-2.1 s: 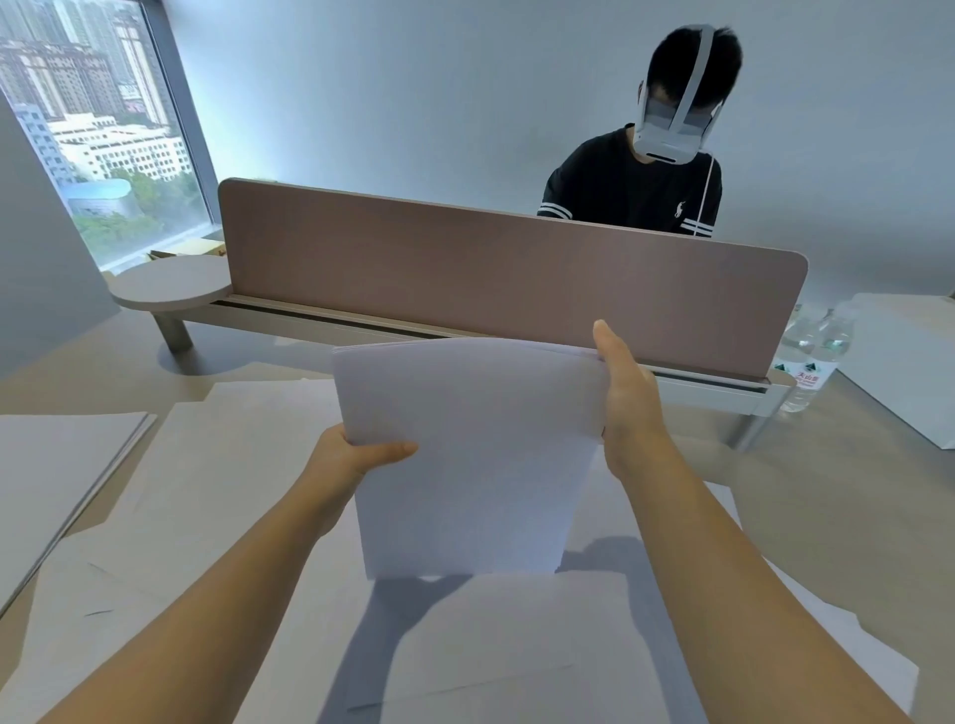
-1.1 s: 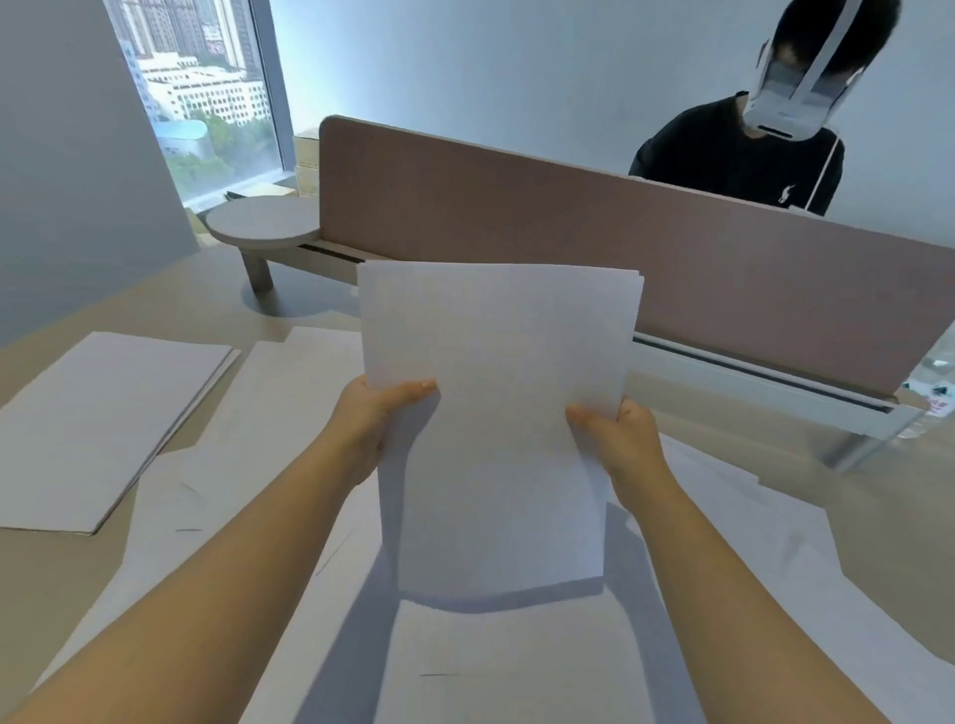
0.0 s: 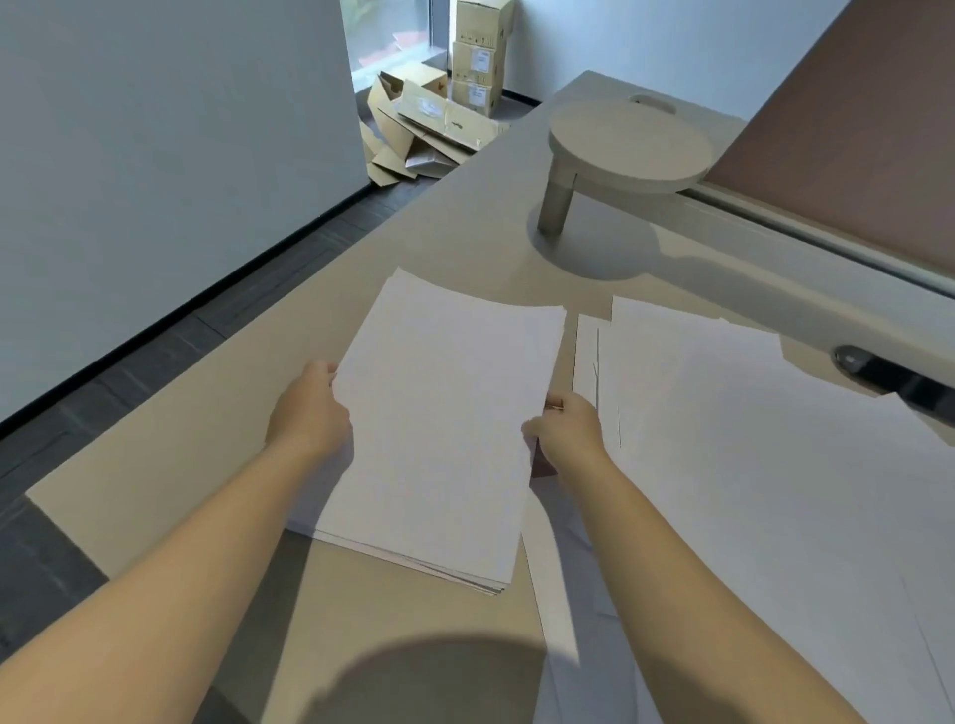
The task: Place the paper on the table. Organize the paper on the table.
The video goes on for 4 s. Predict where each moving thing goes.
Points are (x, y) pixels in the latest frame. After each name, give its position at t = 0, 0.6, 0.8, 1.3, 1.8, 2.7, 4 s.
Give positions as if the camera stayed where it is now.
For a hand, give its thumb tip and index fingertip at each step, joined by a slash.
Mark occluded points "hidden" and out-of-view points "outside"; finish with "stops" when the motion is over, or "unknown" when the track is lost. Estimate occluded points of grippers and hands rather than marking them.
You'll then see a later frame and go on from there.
stack of white paper: (436, 425) (385, 402) stops
stack of white paper: hidden (698, 509) (760, 541) (771, 532) (786, 542) (791, 591) outside
left hand: (332, 403)/(330, 368) (608, 467)/(579, 431) (657, 501)/(610, 466) (678, 520)/(617, 457) (700, 521)/(701, 534) (669, 603)/(666, 617) (925, 656)/(874, 599)
right hand: (538, 436)/(524, 423) (862, 559)/(888, 534) (932, 630)/outside (950, 616)/outside (927, 593)/(930, 581) (913, 680)/(945, 696) outside

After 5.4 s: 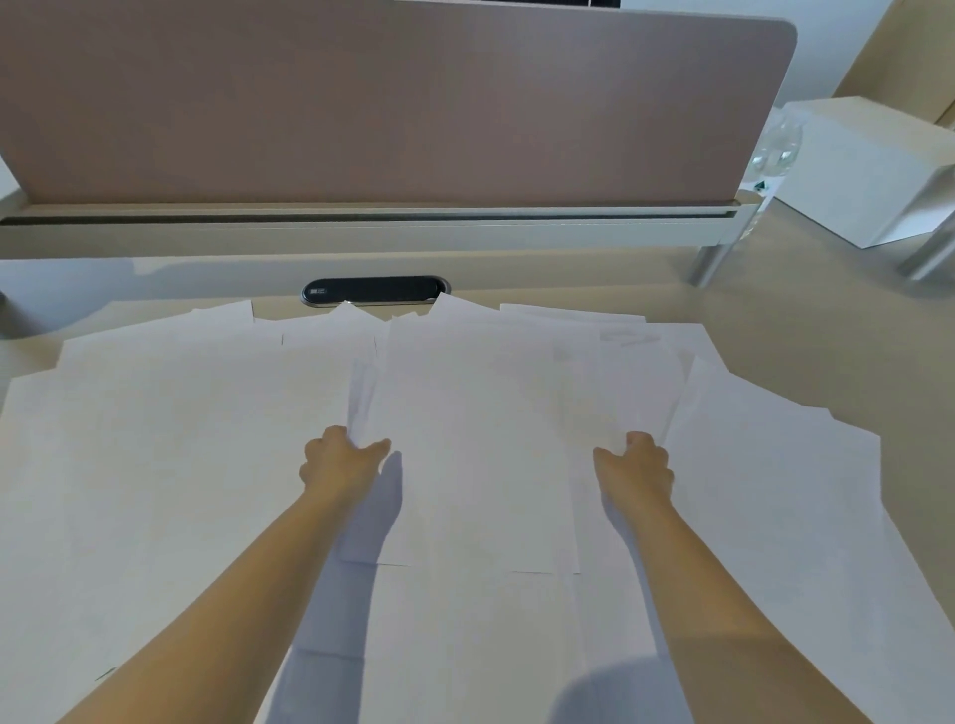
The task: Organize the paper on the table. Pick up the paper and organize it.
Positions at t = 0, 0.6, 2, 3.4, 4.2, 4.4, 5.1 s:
stack of white paper: (480, 455) (480, 457) (222, 313) (169, 374) (258, 358) (271, 357) (194, 391)
left hand: (382, 437)/(350, 439) (403, 476)/(406, 473) (69, 326)/(62, 276) (25, 351)/(50, 303) (140, 421)/(149, 379) (151, 397)/(149, 363) outside/(25, 307)
right hand: (591, 453)/(615, 438) (554, 449)/(568, 424) (262, 289)/(273, 260) (244, 179)/(170, 32) (315, 384)/(319, 359) (331, 376)/(334, 346) (261, 370)/(265, 335)

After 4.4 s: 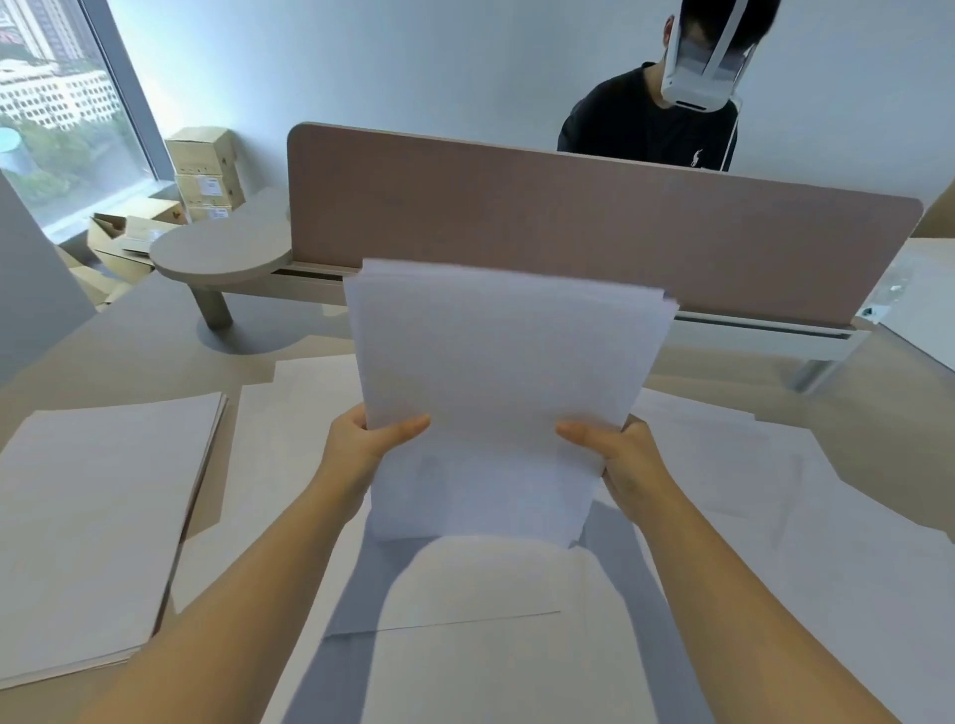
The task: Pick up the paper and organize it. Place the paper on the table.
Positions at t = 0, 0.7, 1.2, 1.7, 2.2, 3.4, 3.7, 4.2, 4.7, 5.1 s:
stack of white paper: (495, 406) (467, 425) (489, 419) (371, 429) (119, 532) (72, 534) stops
stack of white paper: hidden hidden hidden hidden hidden (446, 512) (433, 501) (365, 518) (365, 547) (397, 583)
left hand: (442, 425)/(426, 399) (395, 399)/(394, 353) (439, 461)/(422, 431) (281, 447)/(268, 438) outside (345, 516)/(283, 505) (345, 496)/(322, 493) (270, 531)/(266, 535) (264, 542)/(266, 553) (322, 551)/(271, 531)
right hand: (550, 430)/(558, 407) (525, 419)/(536, 395) (531, 480)/(539, 461) (447, 426)/(442, 406) (197, 506)/(198, 484) (563, 494)/(580, 480) (510, 478)/(530, 451) (472, 487)/(492, 459) (507, 483)/(507, 488) (462, 539)/(467, 504)

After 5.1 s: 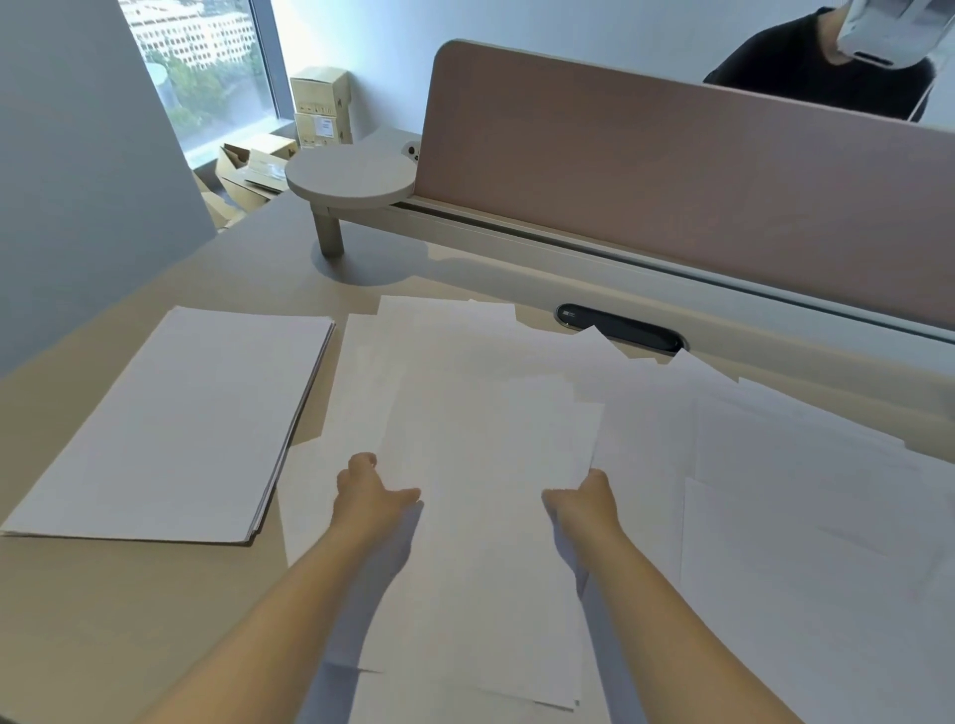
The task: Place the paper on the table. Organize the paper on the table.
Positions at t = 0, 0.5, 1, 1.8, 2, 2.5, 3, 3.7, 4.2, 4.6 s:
stack of white paper: (477, 530) (598, 531) (751, 639) (796, 618) (812, 616) (807, 609) (853, 643) outside outside outside
left hand: (412, 482)/(365, 452) (540, 506)/(527, 497) (647, 573)/(617, 537) (688, 537)/(682, 543) (704, 532)/(683, 510) (745, 533)/(681, 509) (753, 549)/(723, 525) (881, 587)/(845, 558) (925, 628)/(861, 575) (864, 598)/(814, 557)
right hand: (548, 502)/(556, 469) (696, 518)/(685, 469) (942, 654)/outside outside (950, 605)/outside (899, 593)/(927, 574) outside outside outside outside

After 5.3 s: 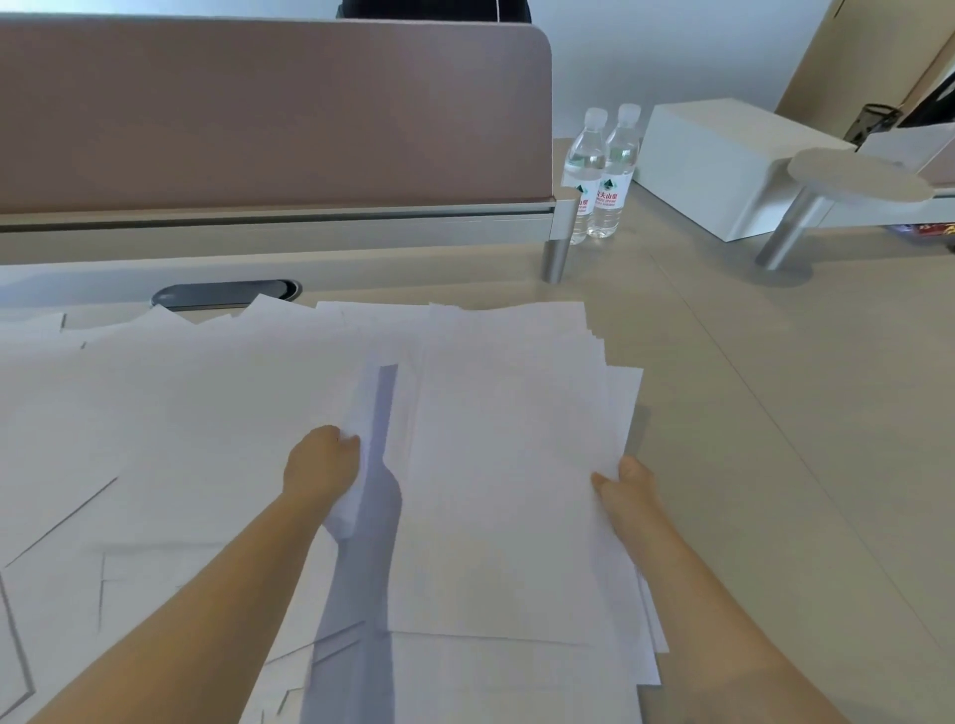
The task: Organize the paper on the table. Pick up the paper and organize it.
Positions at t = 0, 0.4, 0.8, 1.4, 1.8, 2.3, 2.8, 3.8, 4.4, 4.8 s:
stack of white paper: (510, 493) (471, 502) (461, 504) (423, 508) (409, 482) (396, 491) (333, 511) (367, 495) (183, 367) (24, 255)
left hand: (341, 435)/(342, 461) (429, 413)/(436, 448) (358, 476)/(320, 406) (302, 454)/(277, 463) (240, 488)/(180, 494) (264, 444)/(275, 470) (251, 503)/(247, 503) (231, 496)/(226, 502) outside outside
right hand: (594, 477)/(590, 463) (560, 447)/(556, 459) (560, 473)/(543, 471) (514, 433)/(527, 435) (498, 445)/(501, 434) (466, 446)/(488, 425) (403, 472)/(395, 464) (449, 449)/(479, 420) (283, 338)/(290, 314) (168, 230)/(178, 196)

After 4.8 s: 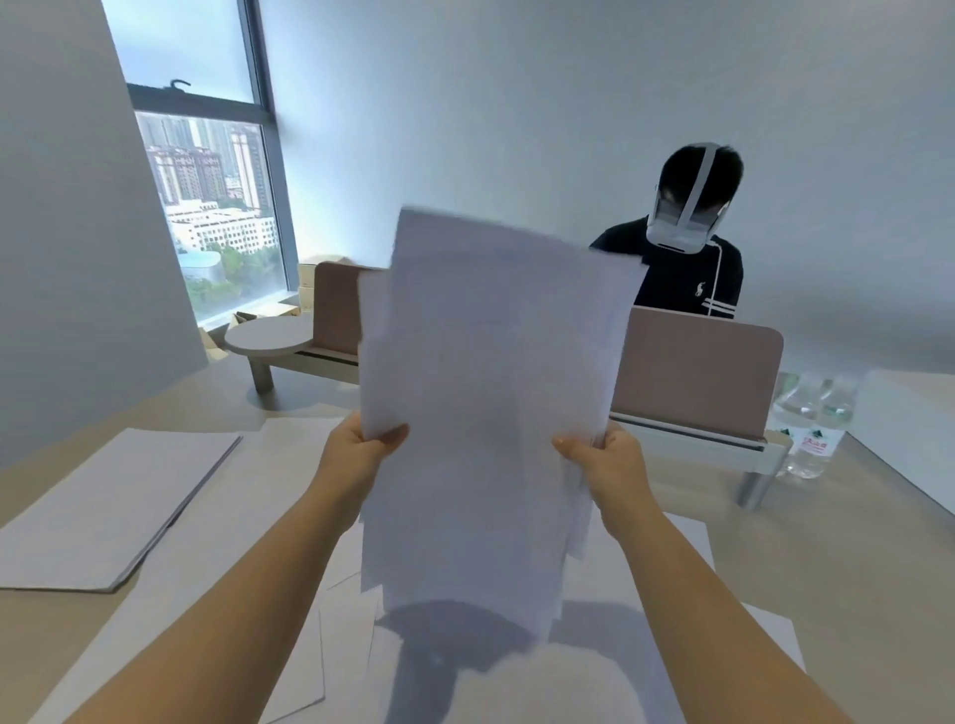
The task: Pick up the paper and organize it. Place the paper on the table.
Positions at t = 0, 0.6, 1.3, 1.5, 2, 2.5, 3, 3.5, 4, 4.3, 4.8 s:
stack of white paper: (485, 436) (479, 506) (489, 524) (495, 515) (497, 507) (493, 513) (491, 510) (496, 500) (513, 499) (518, 510) (511, 537)
left hand: (406, 422)/(409, 408) (427, 468)/(423, 451) (426, 513)/(428, 488) (456, 490)/(443, 462) (447, 461)/(446, 430) (453, 442)/(439, 425) (441, 495)/(441, 468) (452, 520)/(441, 495) (456, 540)/(456, 514) (472, 536)/(469, 511) (456, 533)/(454, 529)
right hand: (551, 440)/(559, 422) (530, 469)/(541, 455) (543, 531)/(551, 508) (537, 494)/(548, 478) (549, 455)/(558, 434) (564, 418)/(577, 423) (596, 409)/(593, 423) (566, 497)/(569, 479) (553, 538)/(565, 510) (573, 527)/(580, 510) (601, 521)/(584, 532)

